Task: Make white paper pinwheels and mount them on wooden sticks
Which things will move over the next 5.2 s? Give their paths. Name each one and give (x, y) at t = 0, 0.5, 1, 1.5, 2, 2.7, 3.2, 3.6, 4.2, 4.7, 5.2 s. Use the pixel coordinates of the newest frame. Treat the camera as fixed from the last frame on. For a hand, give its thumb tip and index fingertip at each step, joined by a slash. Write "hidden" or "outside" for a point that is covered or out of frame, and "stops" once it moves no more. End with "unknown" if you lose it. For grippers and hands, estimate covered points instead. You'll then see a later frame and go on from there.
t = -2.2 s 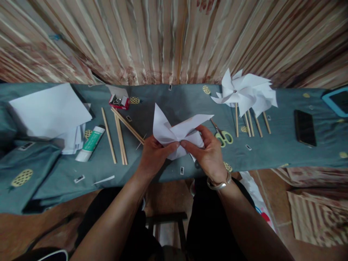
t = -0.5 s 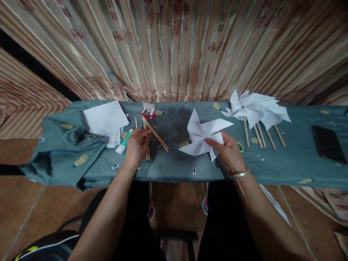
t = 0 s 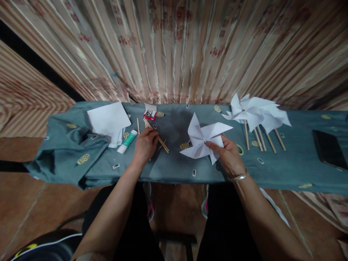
white paper pinwheel: (204, 141) (204, 142) (203, 142) (207, 143) (206, 148) (207, 158) (219, 156) (219, 158) (217, 159) (224, 160) (222, 161)
wooden stick: (158, 137) (158, 137) (158, 137) (159, 137) (171, 143) (194, 153) (200, 149) (199, 148) (201, 149) (204, 152) (203, 153)
left hand: (156, 137)/(159, 134) (158, 136)/(158, 129) (158, 135)/(161, 131) (155, 135)/(153, 123) unknown
right hand: (205, 143)/(207, 138) (205, 143)/(207, 138) (204, 144)/(206, 139) (208, 145)/(209, 138) (209, 149)/(210, 141) (217, 161)/(217, 144) (232, 163)/(238, 138) (231, 162)/(237, 137) (229, 163)/(236, 139) (238, 163)/(246, 139) (230, 164)/(240, 139)

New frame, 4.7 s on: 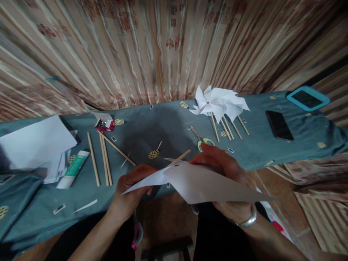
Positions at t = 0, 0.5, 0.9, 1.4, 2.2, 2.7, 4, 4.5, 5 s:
wooden stick: (166, 167) (164, 171) (164, 170) (164, 171) (164, 172) (164, 173) (162, 173) stops
left hand: (159, 177)/(160, 181) (158, 177)/(159, 182) (158, 178)/(161, 179) (155, 179)/(161, 179) (156, 179)/(160, 182) (158, 181)/(161, 178) (155, 178)/(158, 177) (154, 176)/(154, 175) (155, 177)/(156, 176)
right hand: (201, 177)/(203, 147) (194, 178)/(199, 147) (201, 175)/(198, 147) (205, 177)/(200, 145) (200, 177)/(198, 146) (209, 180)/(200, 146) (197, 176)/(195, 147) (196, 180)/(194, 148) (196, 180)/(194, 149)

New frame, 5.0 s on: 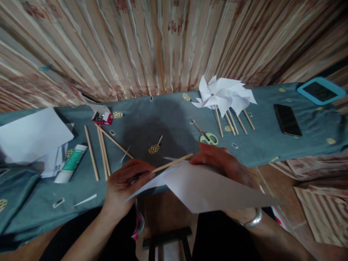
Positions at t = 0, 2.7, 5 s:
white paper pinwheel: (186, 181) (187, 184) (169, 176)
wooden stick: (160, 169) (150, 180) hidden
left hand: (155, 173)/(156, 172) (121, 195)/(131, 186) unknown
right hand: (200, 179)/(199, 144) (191, 179)/(180, 161) (179, 169)/(165, 163)

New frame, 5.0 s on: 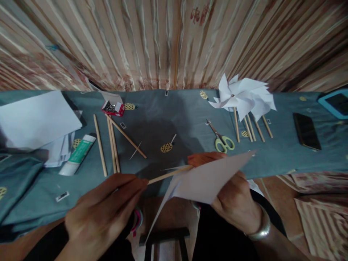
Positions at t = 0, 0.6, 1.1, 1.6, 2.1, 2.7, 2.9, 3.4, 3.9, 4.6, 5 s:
white paper pinwheel: (193, 183) (182, 161) (186, 138) (172, 105) (165, 93) (171, 90) (172, 92) (182, 97) (179, 95) (177, 94) (185, 99)
wooden stick: hidden (160, 161) (159, 153) (159, 144) (159, 141) (165, 136) (166, 137) (173, 142) (172, 138) (170, 139) (174, 141)
right hand: (204, 175)/(187, 166) (197, 159)/(198, 130) (208, 150)/(233, 115) (210, 140)/(217, 120) (167, 156)/(165, 159) (160, 160)/(158, 161) (163, 160)/(160, 162) (220, 114)/(214, 113) (204, 122)/(199, 126) (188, 135)/(185, 147) (197, 130)/(195, 139)

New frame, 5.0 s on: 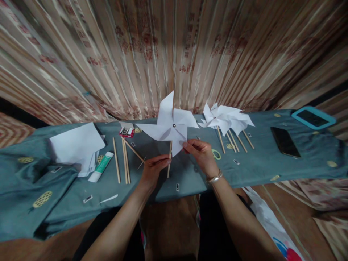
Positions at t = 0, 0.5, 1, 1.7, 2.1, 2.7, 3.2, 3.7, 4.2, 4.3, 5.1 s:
white paper pinwheel: (175, 125) (174, 126) (181, 130) (176, 128) (181, 132) (177, 129) (176, 129) (177, 131) (174, 129) stops
right hand: (181, 144)/(183, 150) (192, 143)/(192, 148) (199, 139)/(200, 137) (174, 156)/(176, 163) (206, 137)/(207, 135) (193, 146)/(193, 153) (173, 159)/(173, 165) (202, 136)/(202, 133) (191, 144)/(192, 148) (187, 147)/(189, 152) (186, 152)/(185, 156)

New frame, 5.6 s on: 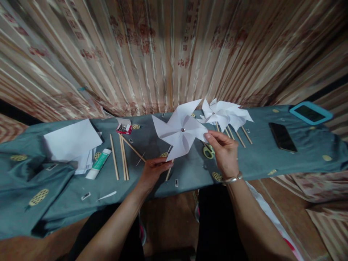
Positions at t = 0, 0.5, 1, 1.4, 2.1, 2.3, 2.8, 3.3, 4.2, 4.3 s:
white paper pinwheel: (183, 130) (177, 127) (176, 126) (178, 126) (178, 127) (176, 126) (174, 125) (176, 126) (181, 118) (187, 114)
wooden stick: (172, 158) (171, 155) (171, 154) (172, 154) (171, 155) (171, 154) (171, 153) (172, 154) (181, 147) (189, 143)
right hand: (205, 135)/(205, 133) (194, 141)/(197, 143) (178, 152)/(184, 157) (168, 160)/(170, 163) (199, 137)/(200, 137) (194, 141)/(195, 144) (179, 151)/(182, 156) (169, 155)/(172, 160) (179, 149)/(179, 149) (188, 144)/(188, 145)

